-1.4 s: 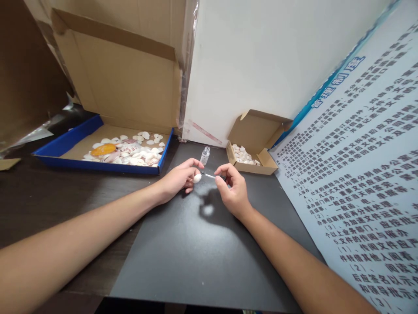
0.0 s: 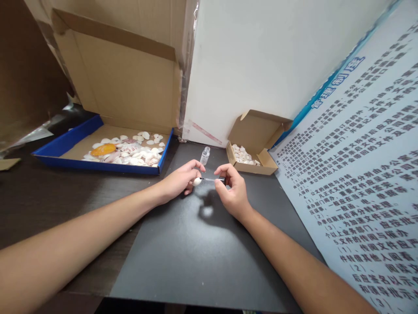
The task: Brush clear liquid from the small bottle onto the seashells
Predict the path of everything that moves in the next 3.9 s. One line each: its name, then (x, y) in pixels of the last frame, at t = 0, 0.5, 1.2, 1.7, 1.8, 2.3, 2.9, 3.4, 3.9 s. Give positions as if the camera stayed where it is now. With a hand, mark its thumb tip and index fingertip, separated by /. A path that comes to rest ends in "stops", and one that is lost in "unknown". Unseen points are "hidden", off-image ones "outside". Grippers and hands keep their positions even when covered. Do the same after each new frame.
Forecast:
small brush with black cap handle: (212, 180) (211, 182) (211, 181) (211, 180) (213, 176) (212, 169) stops
left hand: (201, 177)/(204, 171) (199, 180)/(204, 171) (198, 181)/(204, 172) (199, 179)/(203, 171) (200, 176)/(202, 169) (195, 178)/(198, 168) (201, 178)/(204, 174) (207, 186)/(208, 176) (203, 185)/(206, 180)
right hand: (217, 183)/(216, 177) (216, 184)/(215, 179) (217, 183)/(216, 178) (217, 182)/(216, 179) (217, 178)/(218, 178) (211, 176)/(217, 175) (207, 177)/(215, 174) stops

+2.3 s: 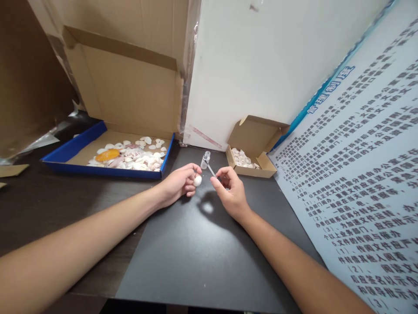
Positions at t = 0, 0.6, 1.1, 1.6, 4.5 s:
small brush with black cap handle: (212, 173) (212, 173) (211, 175) (211, 174) (210, 185)
small white seashell: (198, 181) (199, 185) (204, 190) (200, 189) hidden
left hand: (196, 182)/(199, 172) (202, 182)/(205, 178) (208, 189)/(209, 179) (204, 189)/(207, 184) (217, 197)/(210, 192)

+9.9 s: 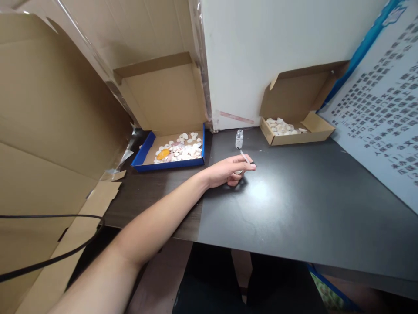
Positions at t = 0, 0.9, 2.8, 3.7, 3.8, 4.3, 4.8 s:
small brush with black cap handle: (247, 160) (247, 160) (240, 150) (258, 145) (256, 149) (250, 157) (250, 153)
left hand: (259, 169)/(252, 167) (259, 169)/(252, 169) (254, 157)/(243, 159) (237, 151)/(240, 152) (234, 153)/(237, 150) (239, 154)/(235, 149) (240, 151)/(236, 148)

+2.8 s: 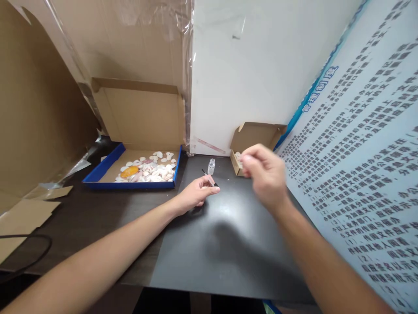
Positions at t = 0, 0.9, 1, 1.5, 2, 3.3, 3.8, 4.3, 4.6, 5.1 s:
small brush with black cap handle: (210, 180) (225, 177) (223, 180) (218, 187) (219, 183) (219, 184) (218, 186) stops
left hand: (221, 188)/(212, 188) (207, 180)/(210, 181) (204, 181)/(208, 179) (209, 182)/(206, 177) (210, 180)/(207, 177) (208, 180)/(207, 180) stops

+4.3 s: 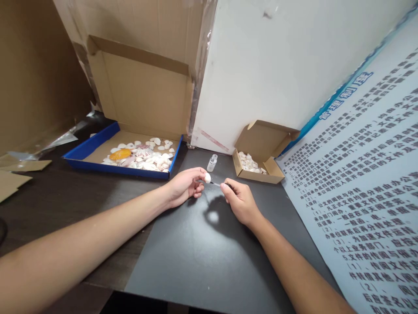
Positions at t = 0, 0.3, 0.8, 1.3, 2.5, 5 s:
small brush with black cap handle: (219, 184) (219, 186) (218, 186) (225, 181) (232, 176) hidden
small white seashell: (207, 177) (208, 178) (209, 177) (209, 178) (202, 186) hidden
left hand: (208, 178)/(206, 178) (210, 178)/(207, 178) (210, 177)/(206, 177) (210, 178)/(206, 178) (205, 178)/(203, 186) (163, 160)/(167, 155)
right hand: (220, 184)/(229, 199) (221, 185)/(227, 199) (220, 187)/(227, 200) (224, 182)/(234, 195) (235, 175)/(233, 186) unknown

